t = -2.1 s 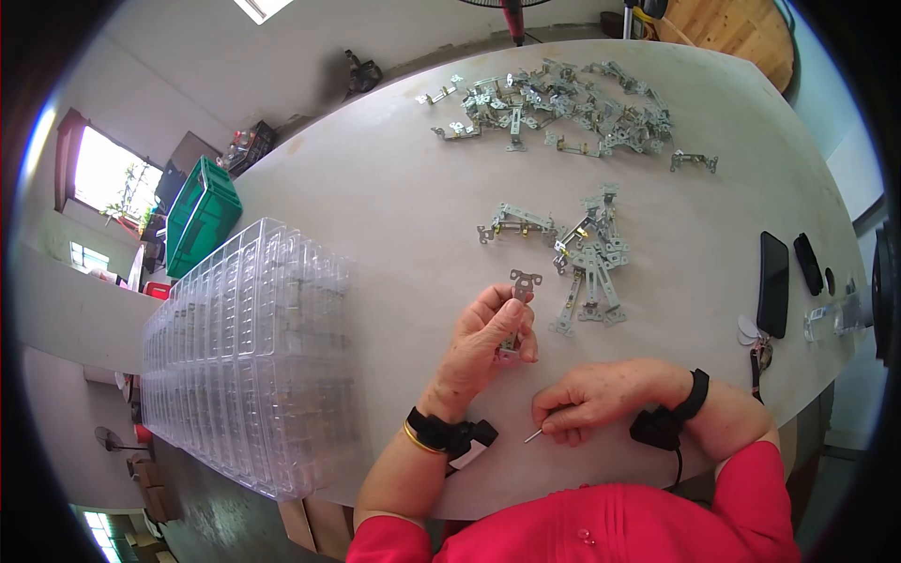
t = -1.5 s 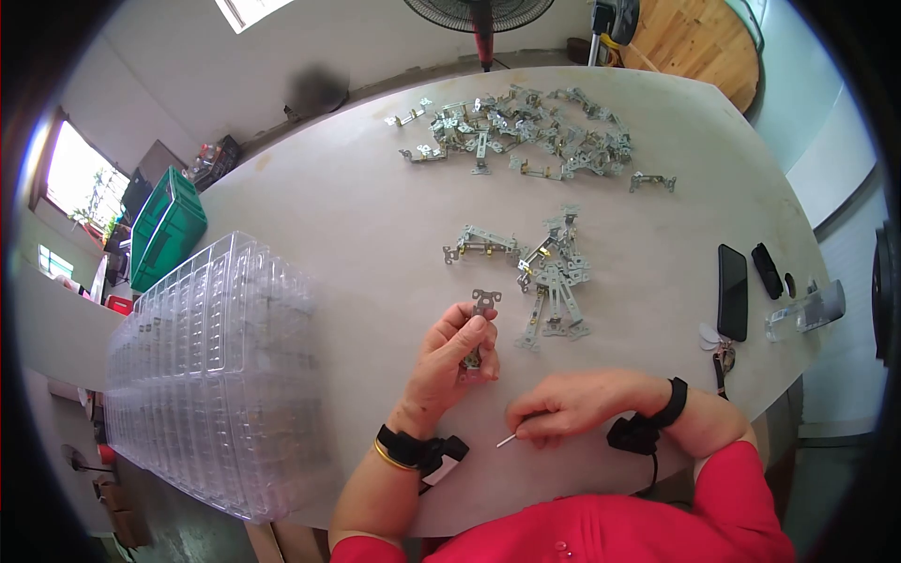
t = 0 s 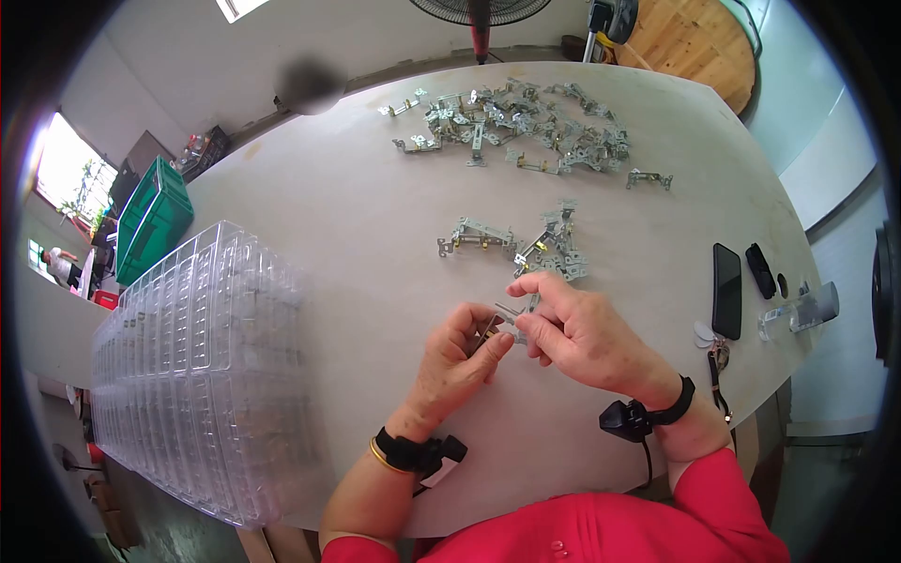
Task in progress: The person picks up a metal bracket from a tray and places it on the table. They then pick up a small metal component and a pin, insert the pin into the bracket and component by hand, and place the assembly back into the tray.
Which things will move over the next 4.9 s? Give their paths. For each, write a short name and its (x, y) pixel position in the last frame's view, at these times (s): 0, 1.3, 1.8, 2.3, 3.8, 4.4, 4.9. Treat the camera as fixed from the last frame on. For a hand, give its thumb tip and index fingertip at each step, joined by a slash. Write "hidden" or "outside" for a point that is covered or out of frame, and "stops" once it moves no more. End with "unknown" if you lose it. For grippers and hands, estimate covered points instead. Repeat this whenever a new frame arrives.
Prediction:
metal bracket with brass fitting: (491, 328) (479, 339) (473, 336) (477, 329) (498, 345) (489, 347) (479, 343)
thin metal pin: (507, 311) (537, 287) (515, 311) (517, 314) (527, 331) (538, 283) (515, 319)
left hand: (507, 336)/(500, 321) (476, 315)/(492, 318) (472, 311)/(482, 315) (476, 315)/(483, 319) (509, 343)/(509, 343) (493, 326)/(501, 335) (476, 316)/(485, 326)
right hand: (526, 320)/(523, 301) (541, 297)/(544, 304) (531, 323)/(534, 326) (535, 325)/(539, 324) (530, 323)/(532, 339) (544, 290)/(543, 302) (530, 328)/(527, 328)

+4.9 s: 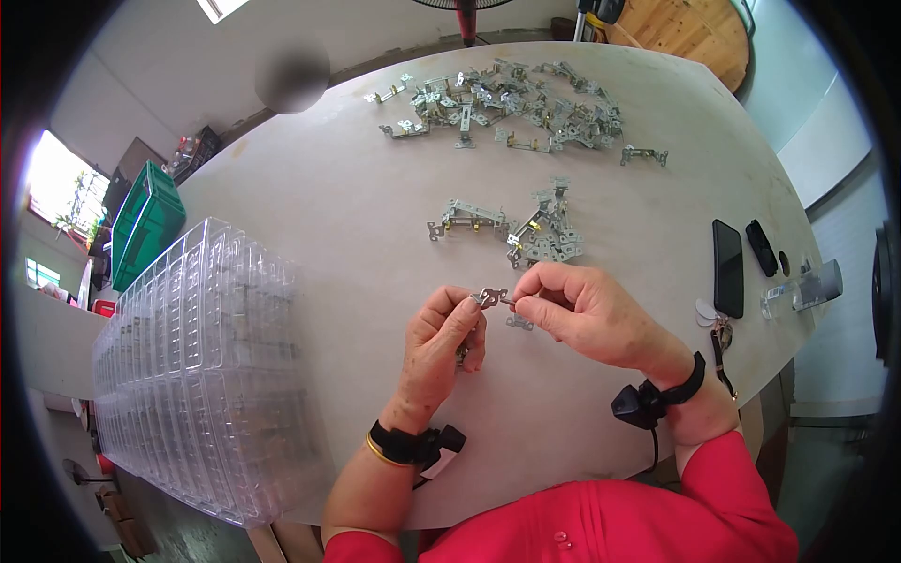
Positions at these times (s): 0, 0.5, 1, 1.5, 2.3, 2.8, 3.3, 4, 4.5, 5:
metal bracket with brass fitting: (473, 328) (484, 316) (492, 314) (489, 296) (479, 317) (480, 307) (492, 308) (507, 316) (464, 311) (475, 311)
thin metal pin: (508, 301) (510, 302) (507, 303) (526, 264) (505, 292) (505, 298) (500, 301) (509, 297) stops
left hand: (468, 300)/(479, 309) (478, 302)/(484, 311) (486, 306)/(496, 313) (456, 297)/(486, 279) (473, 304)/(488, 309) (483, 309)/(493, 313) (483, 308)/(494, 319) (507, 319)/(503, 322) (444, 287)/(476, 312) (454, 292)/(483, 316)
right hand: (524, 310)/(521, 310) (520, 311)/(522, 316) (523, 312)/(524, 308) (538, 266)/(531, 273) (521, 298)/(520, 303) (521, 304)/(521, 301) (513, 312)/(507, 296) (521, 308)/(529, 306) (526, 291)/(530, 298) (525, 299)/(530, 304)

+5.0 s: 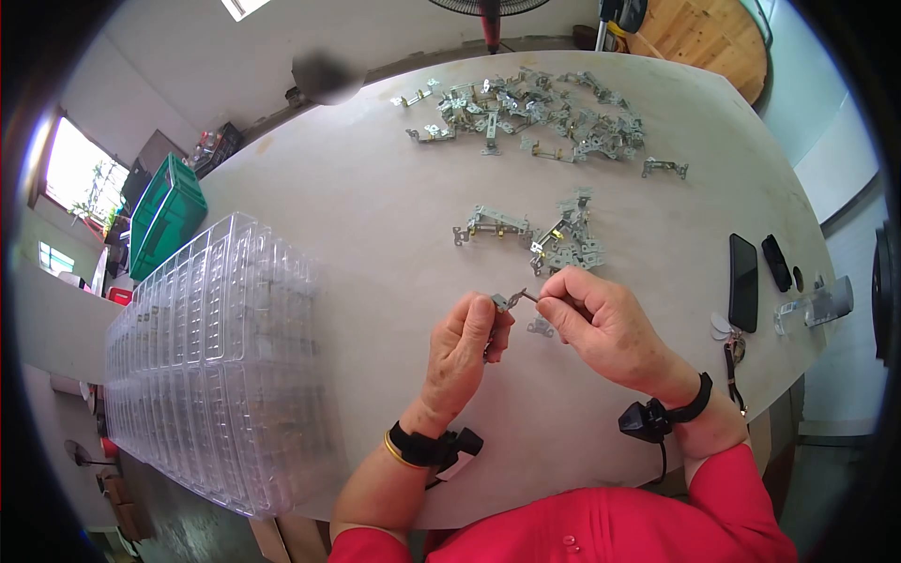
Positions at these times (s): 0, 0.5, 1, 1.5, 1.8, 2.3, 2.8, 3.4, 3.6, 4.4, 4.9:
metal bracket with brass fitting: (498, 315) (511, 315) (532, 326) (540, 331) (551, 336) (512, 323) (528, 305) (509, 285) (513, 294) (499, 286) (466, 282)
thin metal pin: (532, 297) (531, 298) (534, 301) (541, 294) (565, 259) (538, 294) (552, 270) (538, 287) (532, 294) (528, 303) (497, 425)
left hand: (479, 296)/(506, 321) (496, 307)/(516, 330) (516, 318)/(531, 341) (530, 333)/(536, 347) (551, 349)/(545, 350) (529, 325)/(518, 322) (496, 307)/(512, 307) (499, 304)/(494, 293) (508, 310)/(497, 294) (501, 308)/(488, 294) (458, 291)/(460, 303)
right hand: (548, 305)/(552, 310) (552, 299)/(543, 303) (550, 298)/(545, 319) (549, 307)/(554, 315) (570, 271)/(571, 281) (545, 303)/(550, 311) (559, 281)/(560, 291) (555, 289)/(562, 291) (547, 303)/(555, 305) (543, 315)/(548, 311) (511, 416)/(513, 411)

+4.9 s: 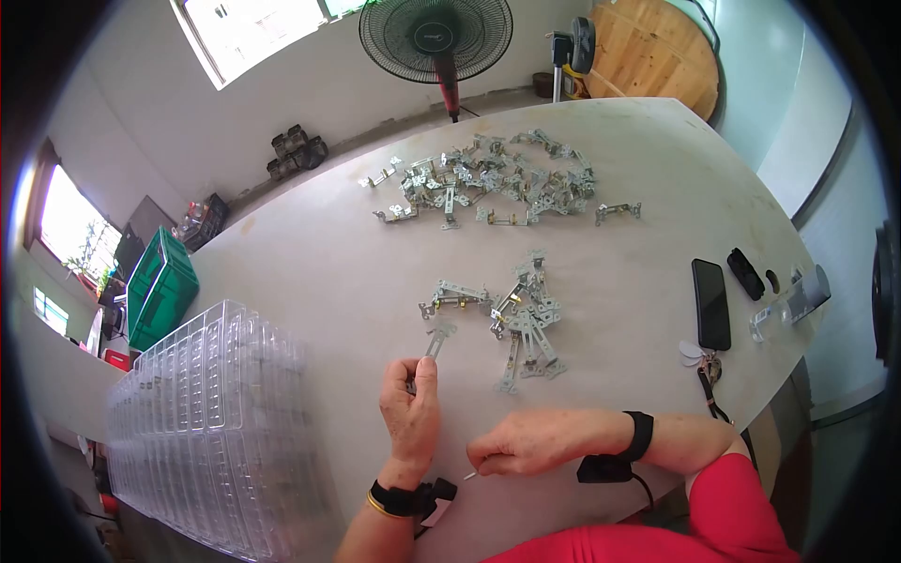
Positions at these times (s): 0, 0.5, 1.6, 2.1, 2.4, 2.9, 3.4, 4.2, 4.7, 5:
metal bracket with brass fitting: (432, 352) (439, 357) (380, 475) (169, 473) (124, 419) (155, 386) (161, 384) hidden hidden hidden
thin metal pin: (472, 476) (478, 465) (479, 458) (482, 450) (481, 440) (482, 431) (479, 439) (495, 477) stops
left hand: (425, 361)/(429, 371) (443, 364)/(434, 373) (379, 497)/(361, 496) (183, 510)/(177, 508) (123, 423)/(124, 430) (158, 391)/(151, 399) (169, 390)/(159, 394) (462, 469)/(457, 464) (520, 381)/(491, 365) (518, 380)/(492, 366)
right hand: (483, 467)/(486, 462) (492, 465)/(491, 466) (492, 457)/(496, 458) (495, 452)/(498, 454) (491, 442)/(495, 447) (492, 437)/(493, 440) (489, 440)/(492, 444) (510, 472)/(507, 468) stops

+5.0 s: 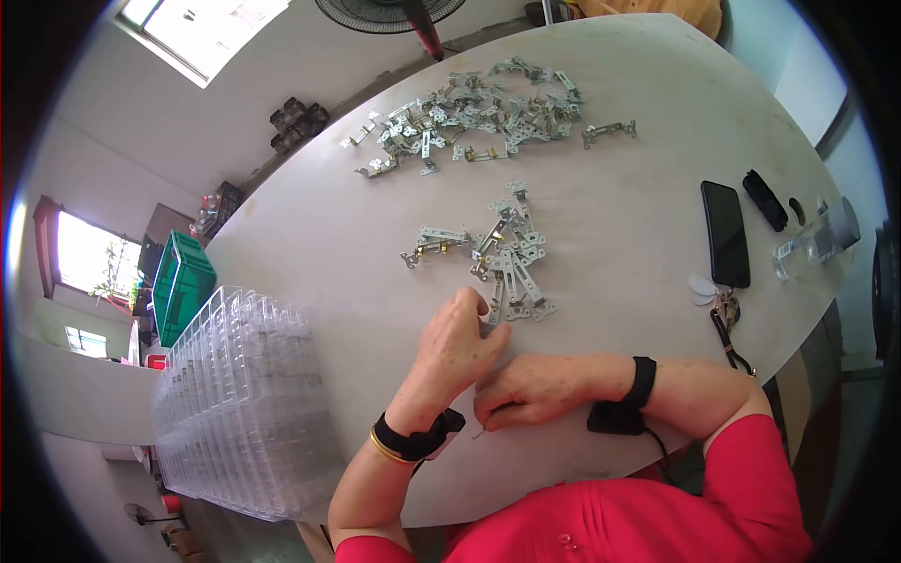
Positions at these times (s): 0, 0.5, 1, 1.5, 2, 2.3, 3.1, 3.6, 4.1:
thin metal pin: (479, 434) (478, 431) (476, 430) (478, 431) (477, 428) (476, 428) (482, 435) (476, 430) (468, 352)
metal bracket with brass fitting: (496, 303) (464, 302) (419, 299) (435, 292) (435, 292) (435, 292) (426, 304) (422, 310) (422, 325)
metal bracket with brass fitting: (432, 248) (432, 248) (432, 248) (435, 246) (431, 266) (411, 275) stops
left hand: (502, 325)/(476, 311) (446, 324)/(441, 314) (412, 325)/(405, 319) (426, 273)/(412, 271) (419, 278)/(410, 275) (399, 299)/(387, 295) (454, 305)/(448, 298) (442, 327)/(422, 315) (432, 337)/(417, 330)
right hand: (496, 427)/(496, 425) (494, 426)/(496, 420) (492, 426)/(494, 421) (493, 427)/(493, 421) (492, 425)/(494, 420) (494, 425)/(494, 419) (498, 429)/(497, 425) (492, 425)/(492, 422) (478, 357)/(472, 358)

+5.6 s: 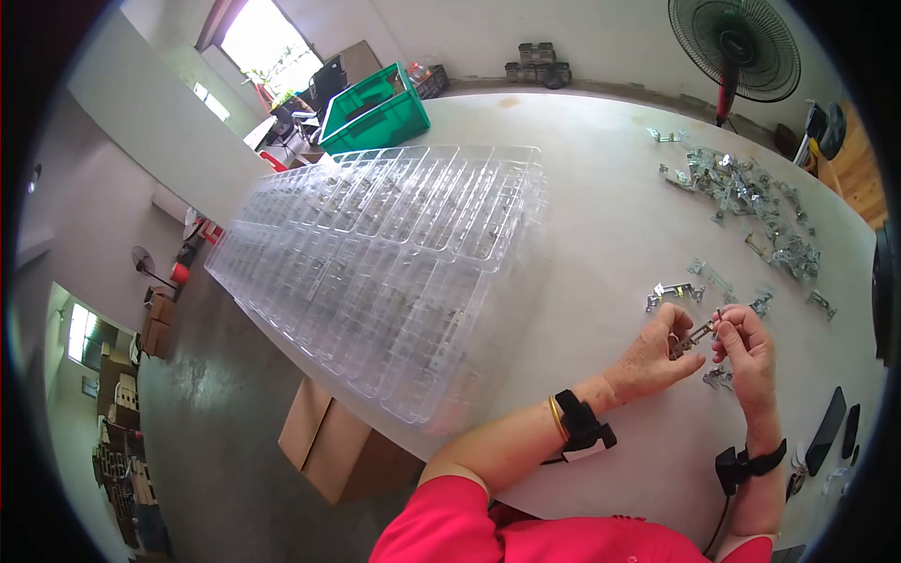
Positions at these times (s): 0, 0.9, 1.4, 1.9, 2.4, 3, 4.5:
thin metal pin: (719, 315) (727, 319) (712, 330) (712, 332) (709, 332) (744, 318) (715, 338)
metal bracket with brass fitting: (700, 334) (680, 336) (686, 336) (688, 332) (698, 341) (699, 349) (704, 353)
left hand: (697, 353)/(686, 335) (680, 315)/(686, 340) (685, 322)/(685, 345) (684, 323)/(683, 345) (690, 343)/(683, 353) (695, 345)/(691, 363) (699, 345)/(694, 367)
right hand: (723, 324)/(720, 327) (734, 332)/(734, 334) (720, 344)/(720, 347) (719, 346)/(720, 346) (716, 347)/(716, 339) (746, 331)/(745, 335) (729, 336)/(714, 350)

